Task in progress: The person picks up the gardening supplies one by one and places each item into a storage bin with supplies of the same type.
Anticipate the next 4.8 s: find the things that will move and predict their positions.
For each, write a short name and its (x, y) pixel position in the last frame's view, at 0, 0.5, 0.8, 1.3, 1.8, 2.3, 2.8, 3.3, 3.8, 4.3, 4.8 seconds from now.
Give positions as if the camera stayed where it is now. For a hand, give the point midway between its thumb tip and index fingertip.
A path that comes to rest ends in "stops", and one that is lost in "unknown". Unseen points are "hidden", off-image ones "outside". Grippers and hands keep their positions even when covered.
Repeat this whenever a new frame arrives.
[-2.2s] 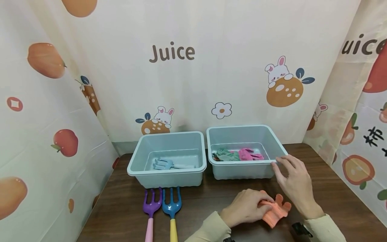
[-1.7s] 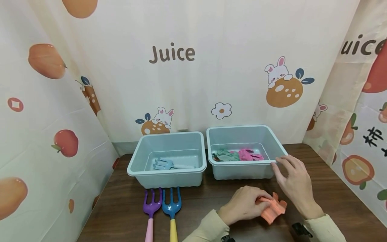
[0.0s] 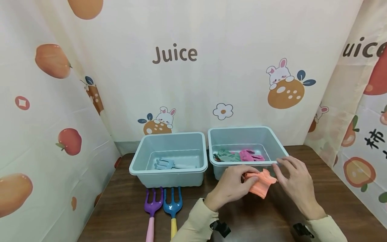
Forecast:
orange gardening glove: (261, 182) (257, 174) (256, 169) (250, 159) (247, 155) (245, 147) (245, 146) (245, 143) (243, 145) (246, 153) (242, 152)
left hand: (261, 178) (255, 169) (254, 163) (247, 155) (244, 151) (240, 148) (240, 150) (241, 148) (239, 148) (241, 149) (243, 150)

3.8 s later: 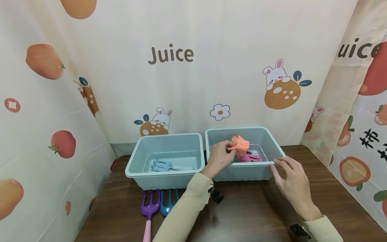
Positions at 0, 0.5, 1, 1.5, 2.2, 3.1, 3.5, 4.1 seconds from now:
orange gardening glove: (240, 146) (244, 154) (238, 154) stops
left hand: (236, 148) (238, 150) (240, 151) (237, 156) (232, 163) (225, 172) (223, 174) (218, 174)

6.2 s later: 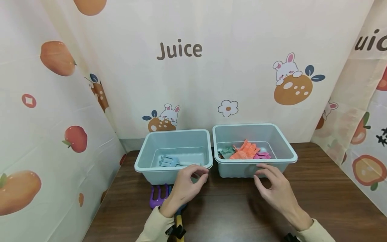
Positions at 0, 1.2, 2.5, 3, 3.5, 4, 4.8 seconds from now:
left hand: (209, 176) (200, 176) (186, 178) (183, 180) (183, 184) (187, 194) (181, 201)
right hand: (257, 178) (239, 186) (228, 185) (223, 183) (218, 182) (212, 176) (205, 178)

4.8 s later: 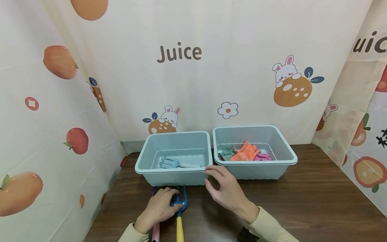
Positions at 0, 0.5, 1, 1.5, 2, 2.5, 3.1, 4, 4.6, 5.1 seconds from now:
blue garden fork with yellow handle: (179, 214) (179, 214) (179, 214) (184, 214) (189, 215) (188, 211) (189, 206) (187, 203) (183, 198) (181, 190)
left hand: (181, 202) (182, 206) (183, 217) (183, 225) (182, 226) (183, 218) (185, 210) (183, 207) (179, 203) (175, 195)
right hand: (205, 179) (203, 180) (202, 179) (201, 179) (202, 178) (203, 177) (205, 175) (205, 172) stops

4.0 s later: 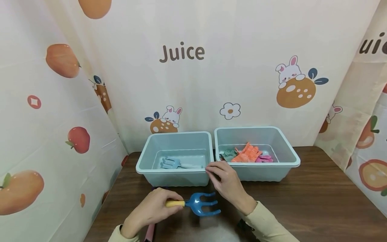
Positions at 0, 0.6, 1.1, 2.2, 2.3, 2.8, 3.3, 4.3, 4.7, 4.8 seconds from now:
blue garden fork with yellow handle: (188, 204) (184, 199) (182, 191) (173, 169) (173, 170) (174, 165) (175, 159) (177, 153) stops
left hand: (183, 208) (180, 204) (176, 196) (167, 175) (167, 174) (169, 170) (170, 164) (173, 157) (172, 154) (171, 154)

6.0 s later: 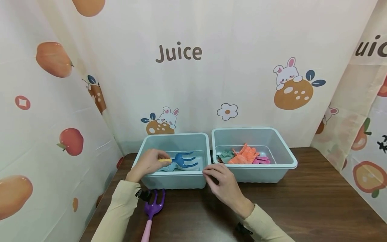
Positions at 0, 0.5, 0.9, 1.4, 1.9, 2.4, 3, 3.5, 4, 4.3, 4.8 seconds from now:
blue garden fork with yellow handle: (174, 161) (174, 169) stops
left hand: (170, 162) (168, 157) (166, 155) (165, 163) (165, 171) (164, 178) (161, 187) (161, 199) (163, 208) (163, 211) (164, 215)

